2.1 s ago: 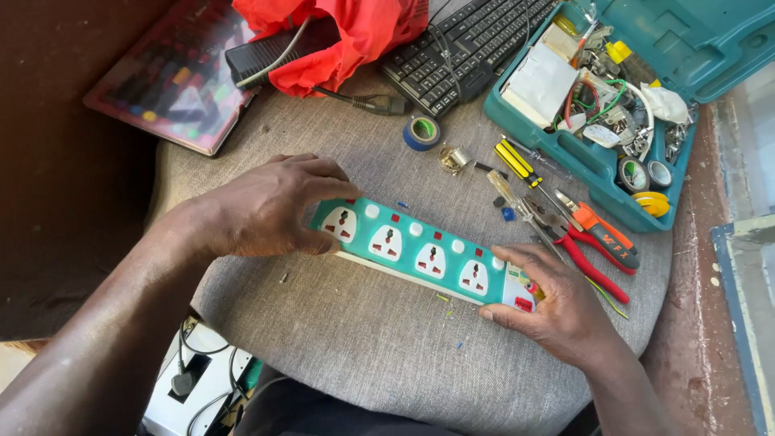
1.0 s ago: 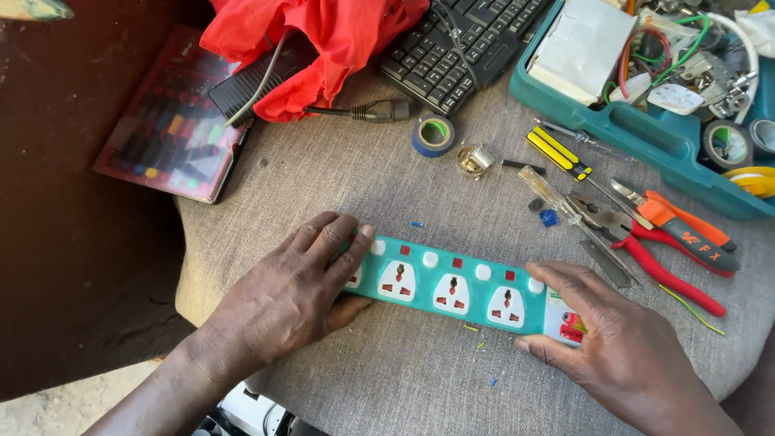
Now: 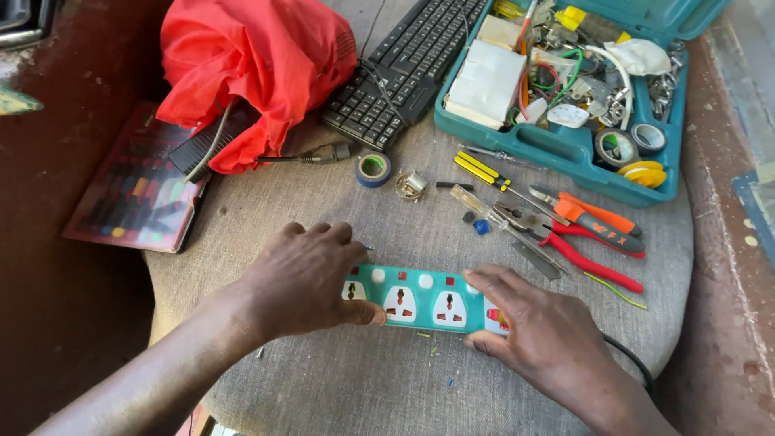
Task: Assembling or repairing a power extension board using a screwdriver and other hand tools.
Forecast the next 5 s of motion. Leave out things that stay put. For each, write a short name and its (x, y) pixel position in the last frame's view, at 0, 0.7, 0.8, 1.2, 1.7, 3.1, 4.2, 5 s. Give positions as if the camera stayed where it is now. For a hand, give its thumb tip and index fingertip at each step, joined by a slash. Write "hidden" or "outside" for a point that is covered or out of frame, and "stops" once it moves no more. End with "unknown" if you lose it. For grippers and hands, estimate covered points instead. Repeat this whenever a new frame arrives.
teal and white power strip: (400, 299) (402, 309) (403, 315) (395, 336) (399, 334) (396, 258) (391, 250) (383, 252)
small yellow screwdriver with red cap: (496, 316) (507, 336) (508, 339) (516, 353) (492, 397) (466, 314) (476, 298) (472, 313)
left hand: (384, 324)/(356, 270) (386, 345)/(376, 289) (386, 351)/(379, 295) (384, 361)/(381, 318) (377, 331)/(375, 331) (408, 302)/(397, 226) (408, 286)/(396, 219) (405, 263)/(397, 221)
right hand: (468, 343)/(466, 274) (469, 358)/(478, 294) (469, 363)/(483, 304) (469, 372)/(466, 323) (461, 358)/(459, 331) (441, 282)/(442, 263) (440, 280)/(442, 259) (453, 292)/(455, 295)

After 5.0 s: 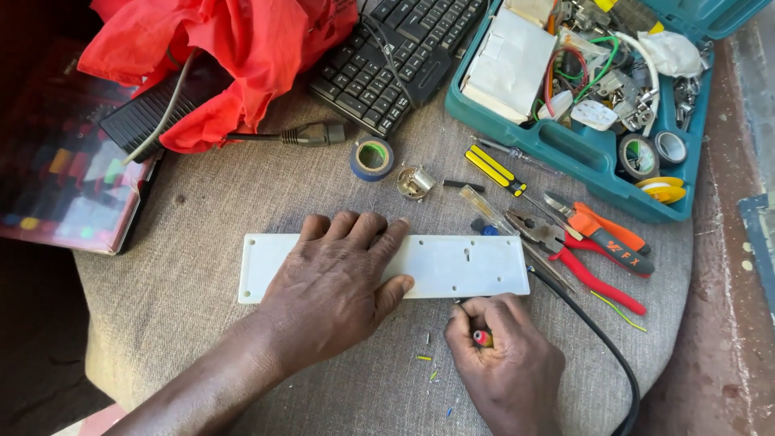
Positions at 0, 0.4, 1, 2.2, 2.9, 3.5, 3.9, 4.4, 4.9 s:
teal and white power strip: (385, 266) (383, 265) (382, 266) (375, 258) (369, 255) (377, 259) stops
small yellow screwdriver with red cap: (481, 338) (474, 332) (530, 325) (462, 252) (391, 239) (399, 200) (366, 207) stops
left hand: (412, 283)/(403, 229) (412, 281)/(403, 229) (412, 280)/(405, 229) (382, 306)/(365, 185) (374, 305)/(354, 163) (385, 306)/(356, 170) (381, 303)/(354, 176) stops
right hand: (460, 312)/(462, 316) (448, 300)/(455, 310) (488, 303)/(486, 296) (425, 241)/(423, 225) (355, 241)/(349, 215) (381, 218)/(367, 192) (363, 216)/(362, 182) (369, 214)/(353, 180) (372, 219)/(354, 184)

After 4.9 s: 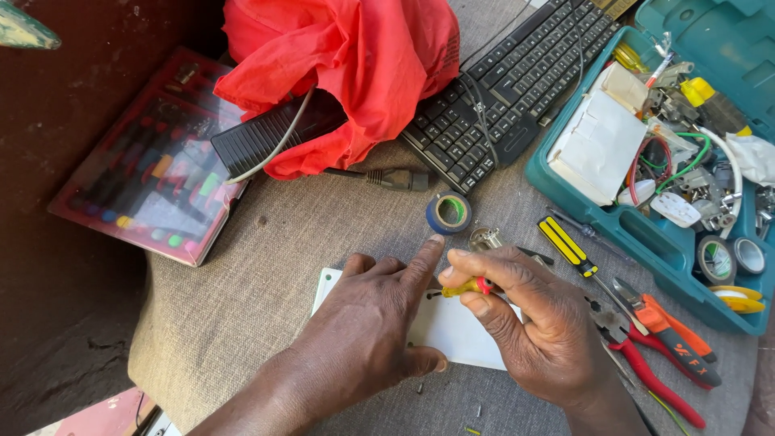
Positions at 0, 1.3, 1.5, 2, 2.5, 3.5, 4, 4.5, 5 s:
small yellow screwdriver with red cap: (463, 287) (438, 307) hidden hidden hidden hidden hidden hidden (435, 306)
left hand: (446, 372)/(439, 242) (441, 375)/(442, 245) (439, 375)/(439, 246) (443, 376)/(436, 239) (439, 379)/(440, 239) (436, 370)/(432, 252) (437, 370)/(420, 295) (439, 367)/(428, 239) (431, 356)/(432, 232)
right hand: (469, 298)/(454, 258) (454, 319)/(448, 307) (428, 299)/(469, 292) (434, 293)/(485, 278) (437, 297)/(468, 284) (442, 315)/(447, 313) (438, 311)/(440, 305) (439, 317)/(428, 300) (448, 300)/(427, 283)

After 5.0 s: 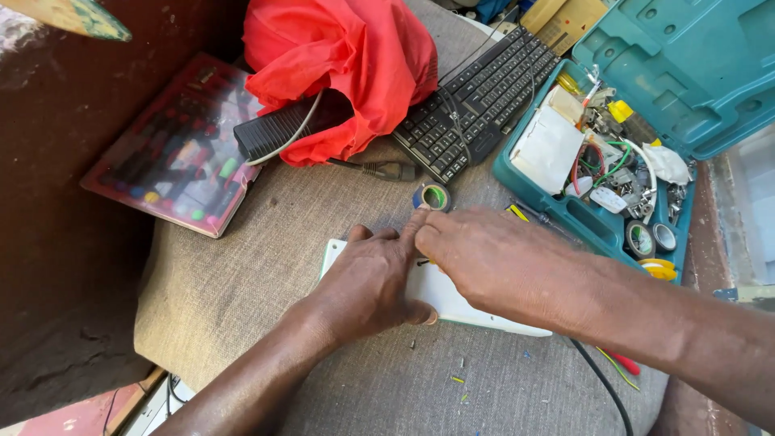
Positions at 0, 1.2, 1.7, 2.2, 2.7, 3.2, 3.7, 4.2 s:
teal and white power strip: (436, 292) (439, 293) (435, 293) (440, 294) (444, 292) (456, 298) (450, 294) (450, 292)
small yellow screwdriver with red cap: (429, 262) hidden (433, 261) (450, 303) (469, 352) (429, 365) (546, 324) (512, 351)
left hand: (424, 309)/(422, 207) (430, 325)/(426, 212) (428, 327)/(427, 211) (430, 317)/(424, 239) (431, 321)/(440, 260) (444, 324)/(459, 275) (405, 324)/(444, 294) (394, 319)/(442, 293)
right hand: (440, 254)/(421, 246) (450, 267)/(446, 266) (440, 273)/(447, 247) (421, 246)/(424, 237) (473, 368)/(444, 344) (417, 360)/(413, 338) (522, 321)/(509, 315) (482, 346)/(468, 343)

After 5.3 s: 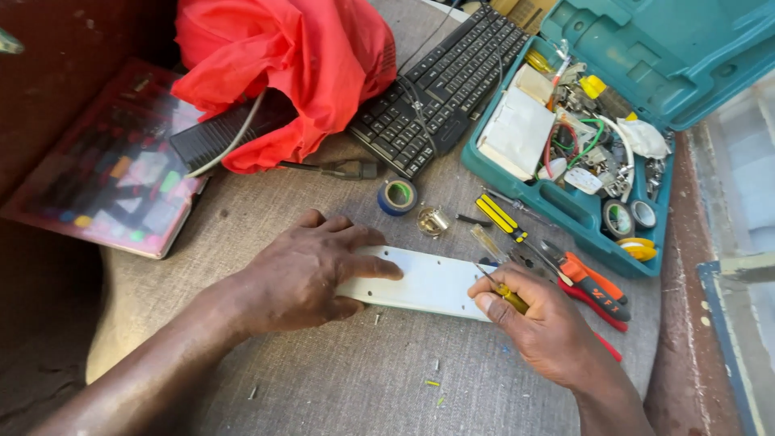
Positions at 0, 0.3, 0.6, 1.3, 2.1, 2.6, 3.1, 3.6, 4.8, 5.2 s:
small yellow screwdriver with red cap: (509, 294) (500, 303) (500, 300) (554, 314) (515, 315) (487, 312) (492, 313) (479, 309) hidden (480, 312)
left hand: (360, 313)/(398, 278) (363, 312)/(401, 283) (362, 313)/(401, 283) (363, 313)/(404, 281) (421, 304)/(431, 273) (422, 304)/(430, 273) (423, 301)/(426, 279) stops
right hand: (480, 297)/(470, 296) (474, 308)/(464, 307) (472, 308)/(471, 308) (534, 316)/(526, 307) (521, 324)/(506, 309) (522, 346)/(495, 326) (508, 324)/(509, 324) (484, 319)/(501, 311) (486, 315)/(489, 323) (503, 312)/(501, 316)

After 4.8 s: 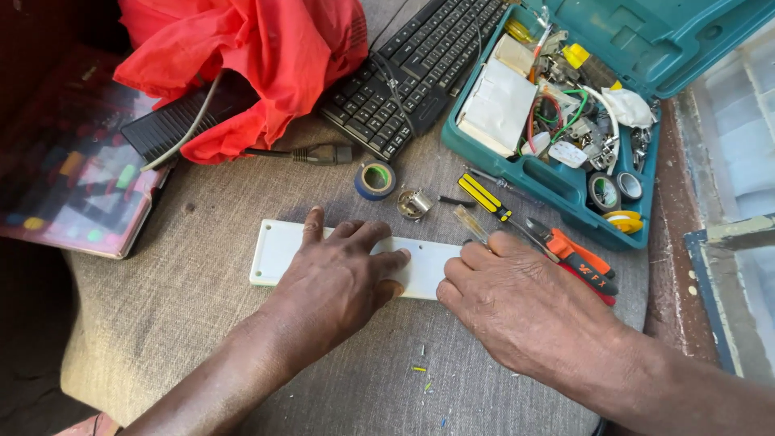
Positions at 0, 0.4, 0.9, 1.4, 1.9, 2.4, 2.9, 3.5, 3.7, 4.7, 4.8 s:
small yellow screwdriver with red cap: hidden (462, 294) hidden hidden hidden (380, 331) (379, 328) (285, 218) (282, 219) (279, 211) (278, 208)
left hand: (398, 286)/(403, 262) (399, 290)/(402, 264) (401, 288)/(404, 262) (400, 287)/(401, 266) (399, 290)/(402, 264) (388, 265)/(407, 256) (318, 241)/(314, 163) (265, 265)/(260, 227) (266, 264)/(260, 238) (279, 268)/(272, 235) (281, 270)/(272, 233)
right hand: (467, 297)/(471, 305) (485, 293)/(484, 297) (454, 293)/(475, 272) (461, 303)/(473, 305) (457, 293)/(476, 293) (380, 331)/(369, 305) (365, 334)/(362, 318) (266, 228)/(259, 217) (268, 230)/(260, 218) (286, 213)/(299, 214) (295, 210)/(276, 201)

